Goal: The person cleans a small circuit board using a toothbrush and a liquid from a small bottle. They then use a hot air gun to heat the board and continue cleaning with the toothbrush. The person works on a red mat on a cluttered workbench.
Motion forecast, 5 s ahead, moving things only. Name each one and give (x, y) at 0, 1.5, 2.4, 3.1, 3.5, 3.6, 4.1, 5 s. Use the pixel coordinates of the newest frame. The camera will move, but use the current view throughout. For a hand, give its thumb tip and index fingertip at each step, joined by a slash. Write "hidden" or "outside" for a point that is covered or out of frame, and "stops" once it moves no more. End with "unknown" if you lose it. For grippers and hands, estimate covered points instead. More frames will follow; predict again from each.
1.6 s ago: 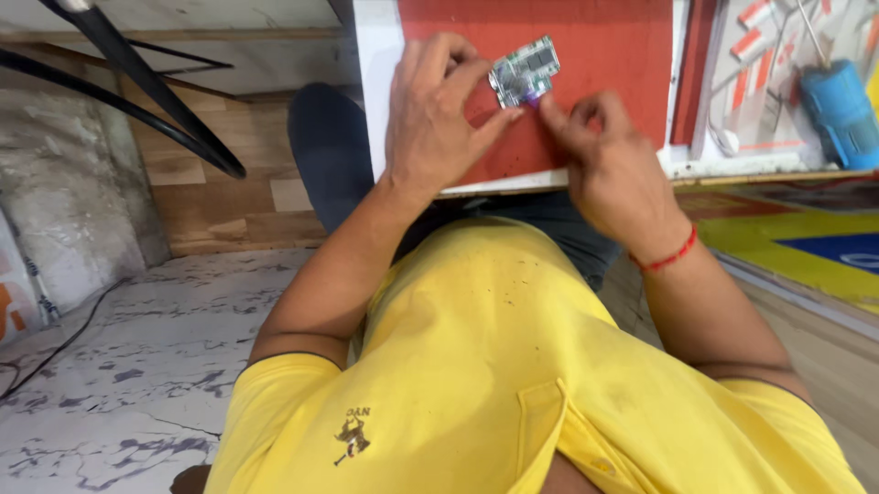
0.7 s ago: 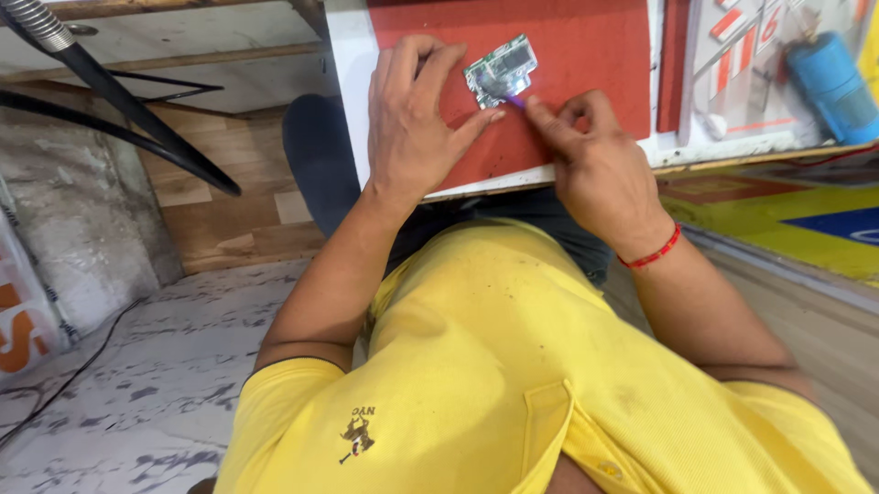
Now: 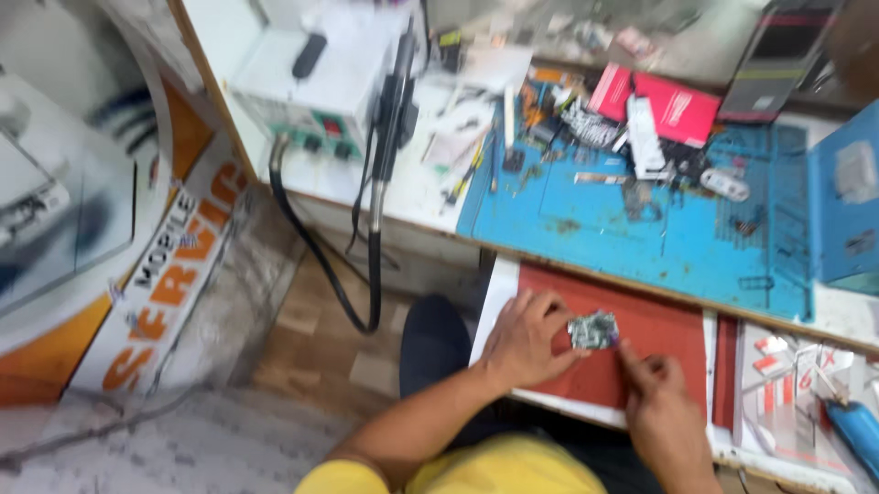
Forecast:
purple toothbrush: (614, 339) (598, 350) (615, 325) (619, 329) (618, 317) (591, 338) (594, 339) (598, 349)
left hand: (582, 356)/(571, 319) (578, 354)/(566, 321) (580, 351)/(568, 315) (583, 346)/(571, 313) (581, 347)/(569, 312) (579, 346)/(568, 311) (579, 345)/(571, 293) (581, 347)/(574, 294)
right hand: (620, 384)/(612, 347) (625, 394)/(608, 348) (633, 383)/(618, 344) (643, 382)/(626, 337) (633, 377)/(614, 333) (633, 381)/(610, 336) (636, 380)/(617, 336) (629, 388)/(607, 345)

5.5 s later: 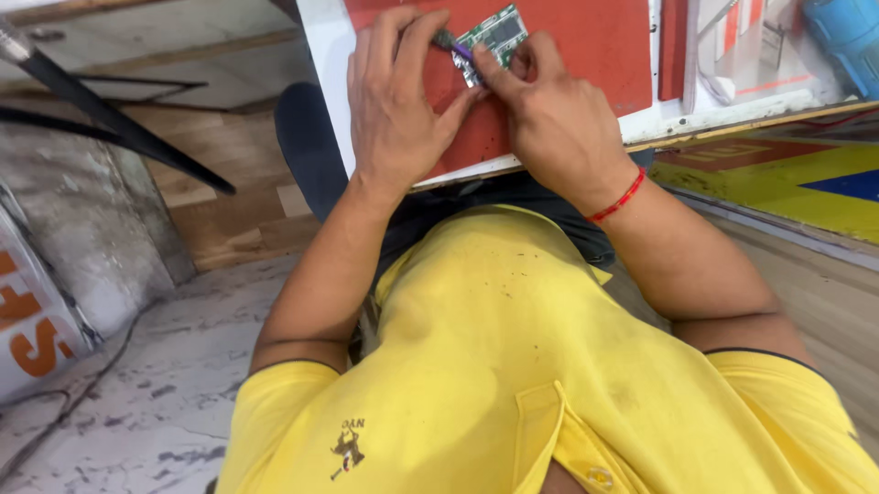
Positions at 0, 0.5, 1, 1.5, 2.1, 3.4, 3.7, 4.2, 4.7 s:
purple toothbrush: (463, 51) (522, 35) (510, 46) (510, 75) (526, 50) (503, 83) (532, 43) (521, 57) (496, 66)
left hand: (480, 95)/(444, 15) (482, 93)/(450, 40) (482, 93)/(451, 42) (480, 95)/(447, 46) (481, 108)/(450, 57) (481, 100)/(449, 50) (482, 102)/(449, 53) (482, 101)/(445, 53) (475, 101)/(439, 54)
right hand: (537, 110)/(494, 64) (561, 107)/(520, 60) (566, 97)/(528, 49) (557, 110)/(526, 68) (567, 124)/(528, 81) (568, 110)/(526, 64) (569, 109)/(528, 64) (570, 119)/(526, 65) (565, 102)/(514, 53)

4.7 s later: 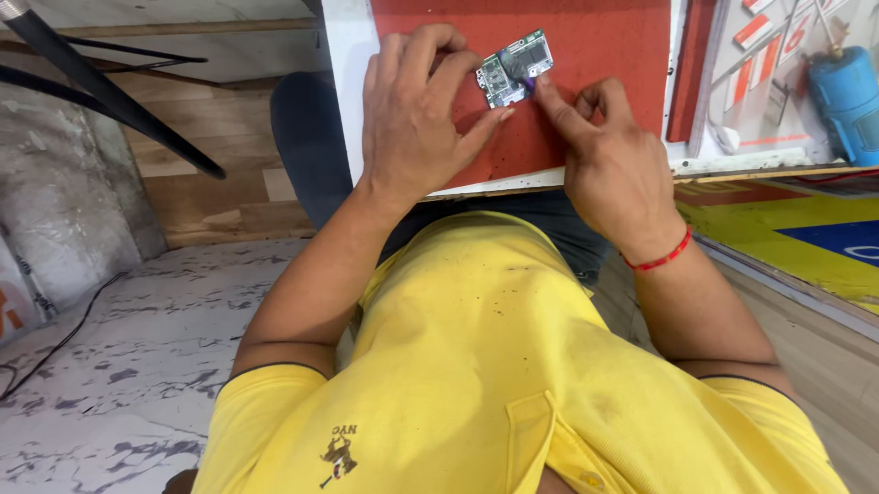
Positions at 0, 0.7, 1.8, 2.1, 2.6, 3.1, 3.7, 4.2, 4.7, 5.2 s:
purple toothbrush: (529, 82) (516, 83) (523, 99) (546, 56) (546, 53) (531, 92) (548, 63) (539, 46) (543, 57) (542, 36)
left hand: (504, 115)/(477, 64) (508, 114)/(479, 59) (495, 121)/(467, 47) (496, 119)/(471, 52) (503, 122)/(469, 74) (507, 121)/(473, 75) (505, 121)/(472, 77) (499, 124)/(465, 84) (495, 125)/(463, 74) (496, 111)/(457, 51)
right hand: (593, 126)/(550, 72) (579, 125)/(538, 75) (563, 148)/(519, 95) (574, 126)/(533, 76) (580, 127)/(545, 72) (593, 132)/(554, 74) (589, 131)/(551, 77) (578, 112)/(555, 62) (572, 123)/(545, 70) (581, 100)/(549, 36)

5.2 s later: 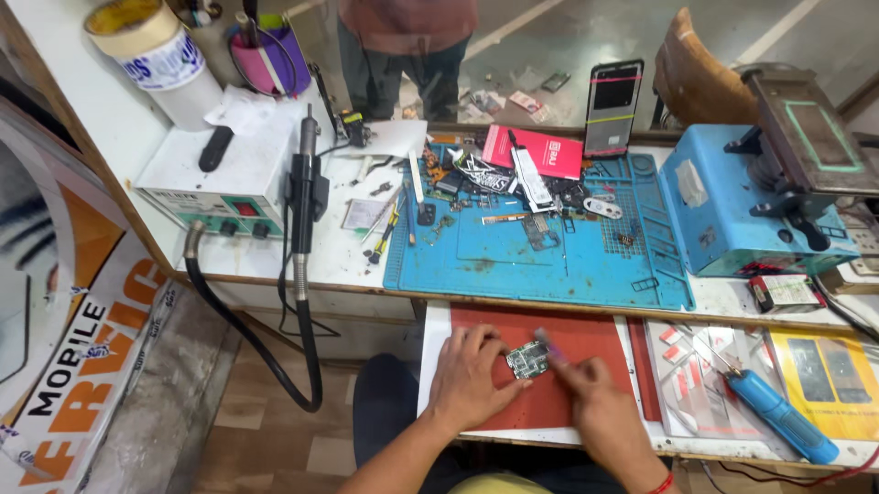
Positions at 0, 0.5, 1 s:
purple toothbrush: (552, 350) (536, 367) (544, 364)

